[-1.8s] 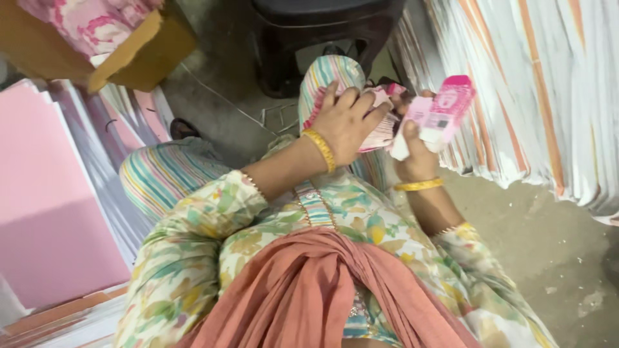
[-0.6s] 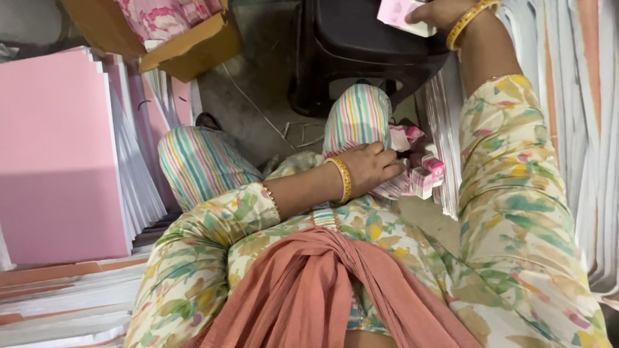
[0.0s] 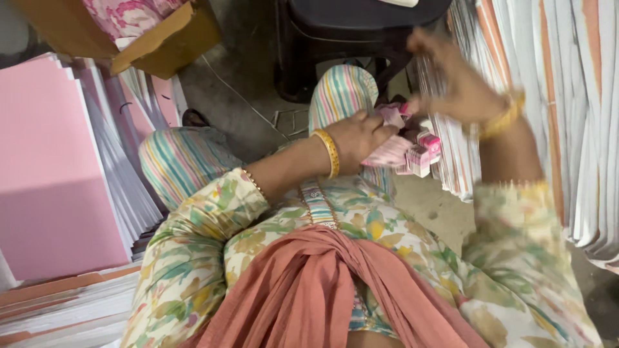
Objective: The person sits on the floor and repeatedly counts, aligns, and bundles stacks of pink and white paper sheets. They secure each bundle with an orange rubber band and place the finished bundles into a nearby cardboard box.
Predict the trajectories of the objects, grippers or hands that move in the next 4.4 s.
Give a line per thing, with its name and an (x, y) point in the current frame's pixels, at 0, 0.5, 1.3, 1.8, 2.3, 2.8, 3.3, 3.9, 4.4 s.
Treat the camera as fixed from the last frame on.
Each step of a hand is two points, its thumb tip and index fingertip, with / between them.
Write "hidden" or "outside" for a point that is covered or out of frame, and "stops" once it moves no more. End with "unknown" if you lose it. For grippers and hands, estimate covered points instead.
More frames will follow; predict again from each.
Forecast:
thick stack of flat pink cartons: (385, 148) (396, 136) (390, 127) (375, 126) (380, 127) (369, 107) (361, 110) (355, 114) (353, 111)
left hand: (364, 158)/(394, 126) (370, 165)/(408, 107) (386, 154)/(385, 88) (355, 158)/(358, 80) (360, 147)/(361, 95) (351, 138)/(341, 91) (349, 136)/(351, 91) (342, 135)/(344, 74) (340, 132)/(319, 63)
right hand: (411, 109)/(419, 33) (361, 166)/(374, 128) (350, 148)/(360, 113) (345, 151)/(351, 123) (346, 147)/(352, 109) (372, 154)/(378, 115) (354, 141)/(375, 79) (348, 138)/(372, 80) (357, 138)/(376, 92)

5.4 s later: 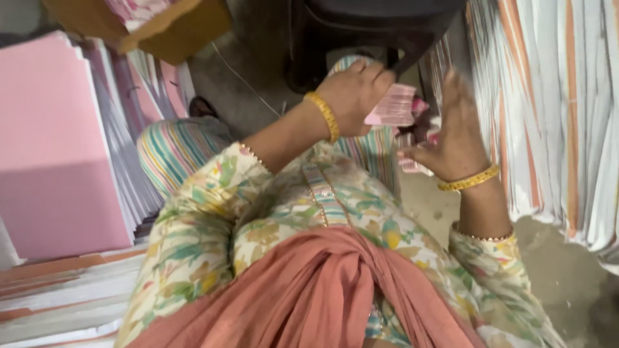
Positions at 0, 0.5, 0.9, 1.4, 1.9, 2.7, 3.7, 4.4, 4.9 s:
thick stack of flat pink cartons: (391, 105) (372, 104) (374, 94) (386, 126) (389, 156) (379, 109) (369, 98) (374, 91) (384, 89)
left hand: (367, 129)/(388, 78) (354, 131)/(365, 58) (358, 134)/(365, 60) (366, 168)/(394, 68) (365, 156)/(401, 147) (345, 119)/(366, 77) (360, 71)/(366, 61) (332, 76)/(343, 36) (342, 158)/(341, 104)
right hand: (399, 153)/(448, 79) (372, 134)/(397, 78) (366, 133)/(403, 68) (401, 143)/(381, 114) (410, 156)/(373, 149) (393, 74)/(402, 67) (363, 115)/(403, 75) (357, 119)/(385, 84) (364, 118)/(410, 81)

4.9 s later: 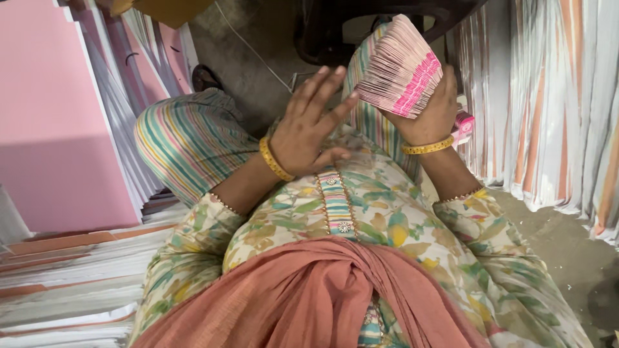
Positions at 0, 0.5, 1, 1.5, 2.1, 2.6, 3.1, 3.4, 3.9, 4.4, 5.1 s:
left hand: (351, 153)/(353, 94) (356, 159)/(360, 102) (358, 156)/(358, 97) (358, 155)/(361, 115) (357, 153)/(359, 100) (357, 149)/(359, 99) (358, 149)/(361, 109) (361, 151)/(365, 103) (360, 148)/(363, 109) (362, 148)/(365, 103) (362, 147)/(366, 99)
right hand: (377, 105)/(432, 64) (385, 108)/(440, 62) (388, 95)/(432, 64) (393, 93)/(427, 62) (391, 96)/(427, 62) (389, 99)/(424, 65) (393, 97)/(426, 65) (389, 101)/(426, 65) stops

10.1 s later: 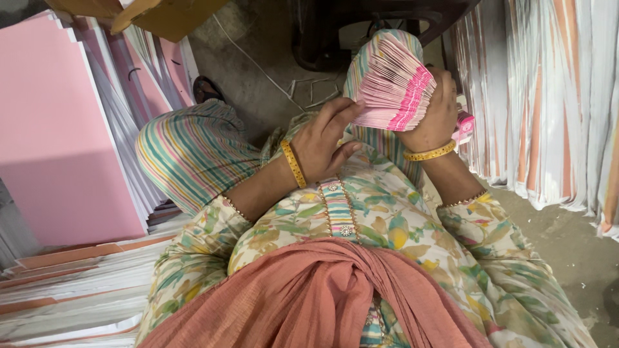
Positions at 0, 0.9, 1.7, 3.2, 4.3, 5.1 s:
left hand: (358, 146)/(360, 104) (358, 144)/(360, 107) (360, 142)/(360, 97) (359, 139)/(362, 102) (363, 135)/(363, 87) (364, 134)/(362, 84)

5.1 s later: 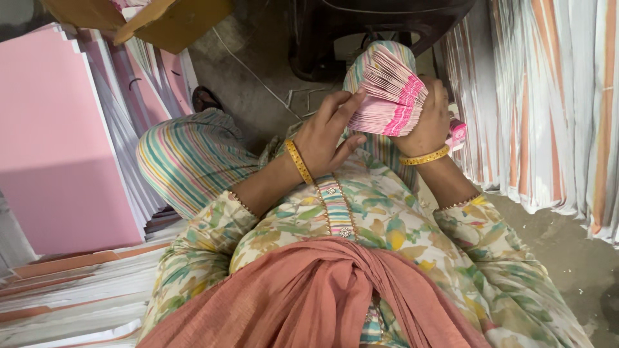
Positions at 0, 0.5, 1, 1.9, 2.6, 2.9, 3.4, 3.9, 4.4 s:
thick stack of flat pink cartons: (390, 93) (391, 93) (391, 94) (391, 93) (398, 107) (397, 96) (396, 99) (398, 99) (401, 116)
left hand: (363, 140)/(360, 91) (362, 140)/(361, 100) (366, 139)/(364, 94) (365, 136)/(362, 93) (372, 138)/(367, 85) (375, 135)/(373, 84) (375, 132)/(371, 85) (375, 130)/(374, 92) (388, 164)/(390, 107)
right hand: (379, 113)/(416, 79) (378, 115)/(416, 79) (378, 113)/(416, 79) (379, 113)/(413, 81) (387, 117)/(431, 85) (387, 111)/(420, 80) (384, 113)/(419, 82) (382, 117)/(422, 84) (395, 127)/(423, 99)

